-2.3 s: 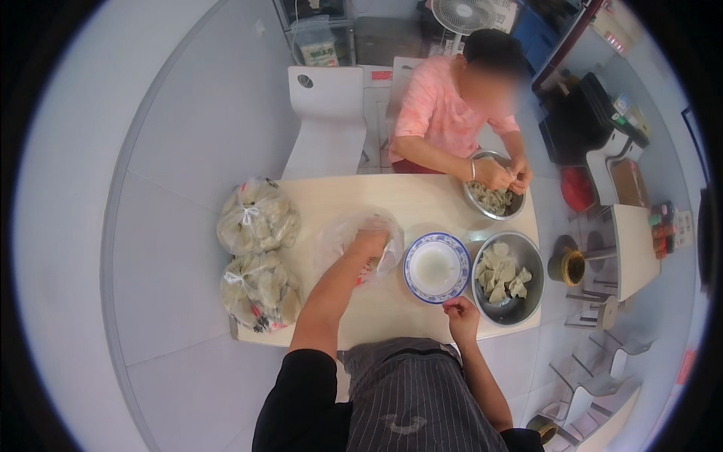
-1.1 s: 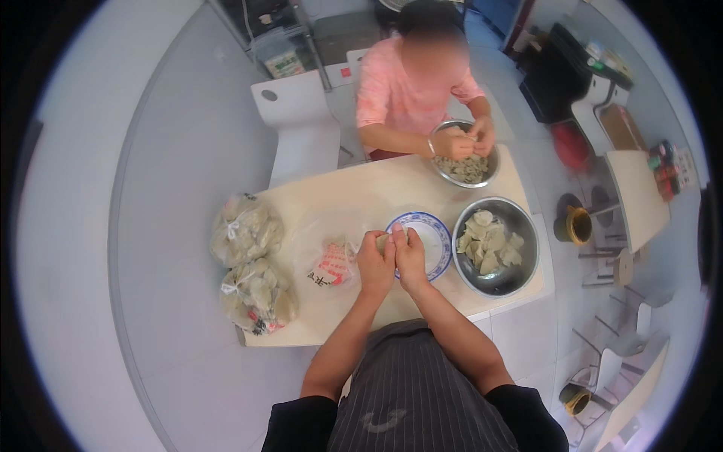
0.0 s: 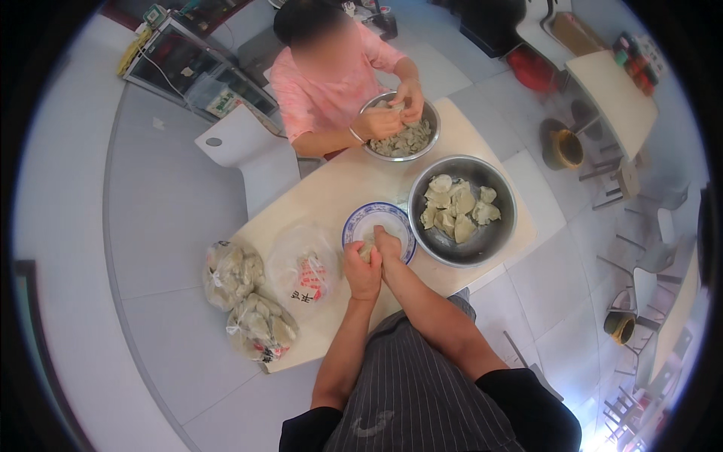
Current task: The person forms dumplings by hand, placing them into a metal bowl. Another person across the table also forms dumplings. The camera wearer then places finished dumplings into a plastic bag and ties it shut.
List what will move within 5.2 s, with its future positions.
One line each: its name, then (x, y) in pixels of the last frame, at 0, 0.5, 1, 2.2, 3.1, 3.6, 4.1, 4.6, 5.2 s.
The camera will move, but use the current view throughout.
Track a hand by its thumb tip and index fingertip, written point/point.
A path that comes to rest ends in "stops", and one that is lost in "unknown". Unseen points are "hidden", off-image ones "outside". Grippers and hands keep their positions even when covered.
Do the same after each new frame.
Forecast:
handful of pale pickled vegetable slices: (368, 251) (372, 249) (374, 252) (367, 233) (361, 237) (367, 239) (366, 245) (357, 240) (349, 233)
left hand: (376, 248)/(363, 241) (353, 231)/(360, 235) (359, 231)/(357, 227) (358, 227)/(364, 225) (369, 223)/(368, 223) (379, 227)/(369, 229) (379, 230)/(372, 236) (370, 223)/(364, 237) (366, 215)/(363, 232)
right hand: (379, 225)/(373, 238) (372, 223)/(365, 229) (368, 230)/(357, 233) (356, 229)/(354, 234) (370, 204)/(364, 208) (374, 214)/(357, 232) (367, 236)/(358, 240) (362, 239)/(359, 249) (354, 243)/(354, 245)

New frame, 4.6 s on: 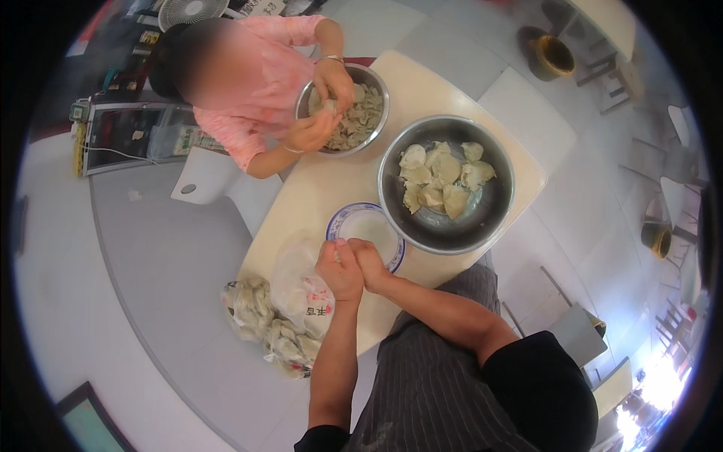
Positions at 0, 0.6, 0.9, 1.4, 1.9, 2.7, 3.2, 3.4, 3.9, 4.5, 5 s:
handful of pale pickled vegetable slices: (338, 257) (328, 251) hidden hidden hidden hidden hidden hidden hidden (441, 210) (462, 228)
left hand: (341, 240)/(342, 253) (333, 234)/(339, 248) (332, 230)/(338, 243) (348, 256)/(347, 258) (336, 254)/(342, 265) (333, 246)/(342, 261) (329, 244)/(341, 261) (328, 245)/(340, 261) (323, 247)/(337, 260) (431, 202)/(423, 192) (306, 297)/(307, 292)
right hand: (345, 250)/(346, 260) (340, 255)/(341, 257) (344, 241)/(338, 252) (341, 236)/(330, 256) (327, 267)/(331, 275) (330, 262)/(330, 267) (335, 254)/(330, 265) (335, 255)/(330, 266) (335, 253)/(328, 261) (451, 185)/(446, 187) (468, 188)/(464, 182)

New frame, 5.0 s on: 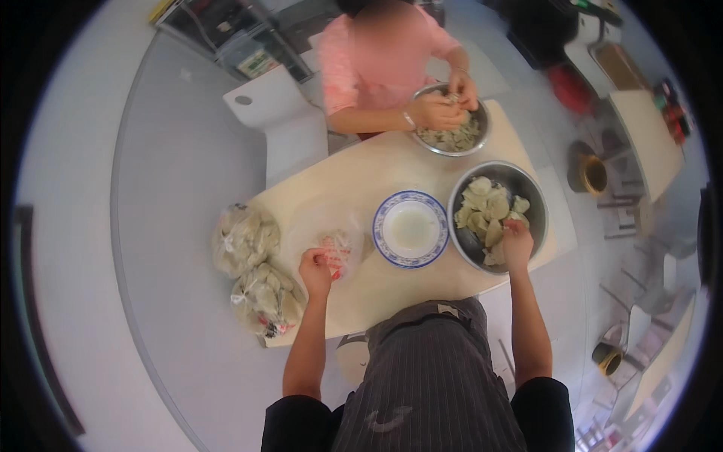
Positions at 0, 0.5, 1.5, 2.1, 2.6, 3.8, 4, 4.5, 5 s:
handful of pale pickled vegetable slices: hidden hidden (351, 253) (418, 235) hidden (401, 227) stops
left hand: (318, 256)/(322, 252) (372, 244)/(371, 236) (360, 256)/(350, 245) (419, 236)/(415, 229) (418, 225)/(409, 233) (403, 236)/(396, 236) (394, 225)/(387, 227) (405, 221)/(400, 215) (403, 218)/(398, 204)
right hand: (509, 228)/(507, 223) (474, 249)/(469, 243) (403, 254)/(397, 251) (422, 230)/(415, 231) (415, 223)/(408, 232) (403, 217)/(408, 225) (414, 206)/(417, 217) (403, 216)/(393, 219) (404, 213)/(390, 215)

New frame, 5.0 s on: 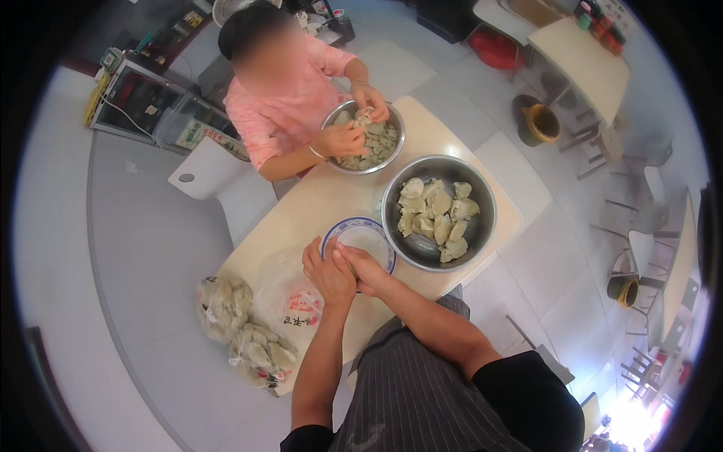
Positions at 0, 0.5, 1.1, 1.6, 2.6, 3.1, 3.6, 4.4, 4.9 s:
left hand: (339, 251)/(333, 239) (328, 242)/(318, 227) (320, 241)/(334, 239) (335, 245)/(340, 238) (321, 244)/(335, 239) (341, 239)/(344, 246) (362, 255)/(356, 252) (344, 243)/(346, 253) (344, 240)/(346, 254)
right hand: (340, 245)/(330, 251) (334, 239)/(326, 245) (327, 257)/(328, 256) (330, 252)/(324, 251) (327, 251)/(326, 250) (343, 225)/(332, 234) (353, 228)/(337, 244) (344, 236)/(332, 253) (342, 258)/(336, 263)

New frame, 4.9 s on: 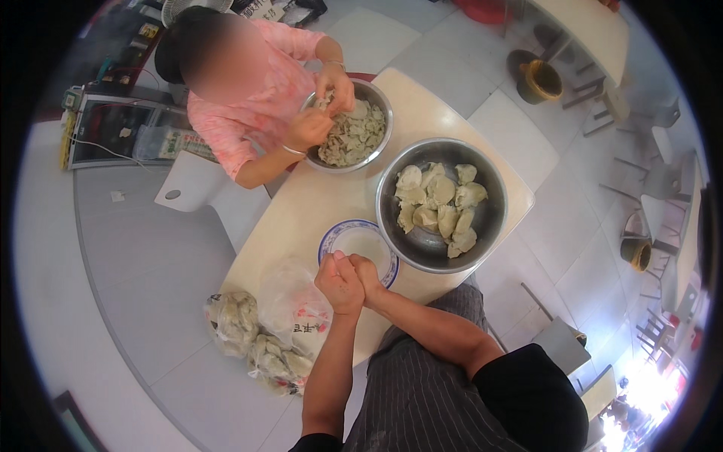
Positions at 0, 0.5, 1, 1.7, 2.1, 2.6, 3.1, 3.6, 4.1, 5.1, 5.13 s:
left hand: (339, 253)/(344, 264) (341, 249)/(345, 263) (337, 252)/(343, 264) (336, 253)/(342, 265) (338, 258)/(339, 268) (342, 260)/(344, 271) (343, 260)/(344, 271) (340, 262)/(344, 271) (340, 262)/(342, 277) (333, 268)/(340, 282) (333, 267)/(340, 281)
right hand: (341, 264)/(336, 269) (347, 259)/(336, 265) (345, 262)/(335, 267) (344, 262)/(337, 267) (336, 246)/(325, 262) (336, 251)/(330, 270) (331, 266)/(327, 275) (333, 267)/(330, 277) (335, 269)/(333, 279) (328, 275)/(329, 280) (329, 273)/(329, 279)

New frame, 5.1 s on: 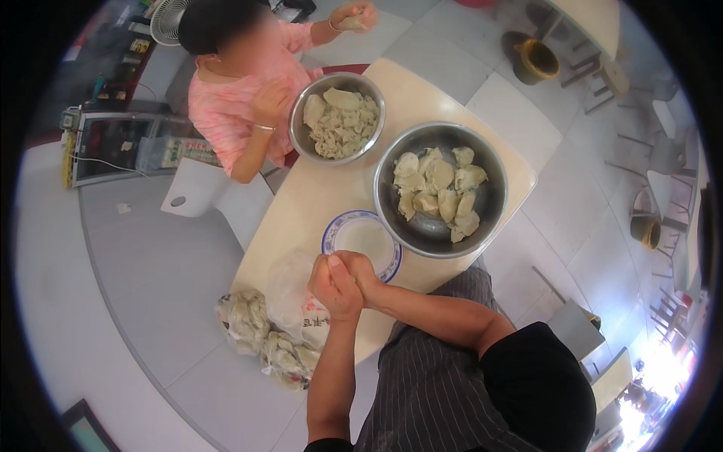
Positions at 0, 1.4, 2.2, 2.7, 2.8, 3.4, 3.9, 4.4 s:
open clear plastic bag with red print: (298, 294) (312, 287) (304, 289) (307, 286) (306, 289) (302, 286) (308, 276) (307, 281)
left hand: (333, 258)/(341, 271) (314, 283)/(312, 276) (328, 276)/(322, 269) (319, 278)/(316, 272) (313, 279)/(312, 275) (297, 249)/(294, 243) (314, 231)/(313, 225) (307, 244)/(308, 238)
right hand: (332, 265)/(332, 271) (370, 302)/(354, 296) (338, 291)/(325, 272) (336, 289)/(324, 270) (333, 291)/(321, 272) (323, 291)/(304, 271) (332, 277)/(316, 256) (333, 282)/(316, 260)

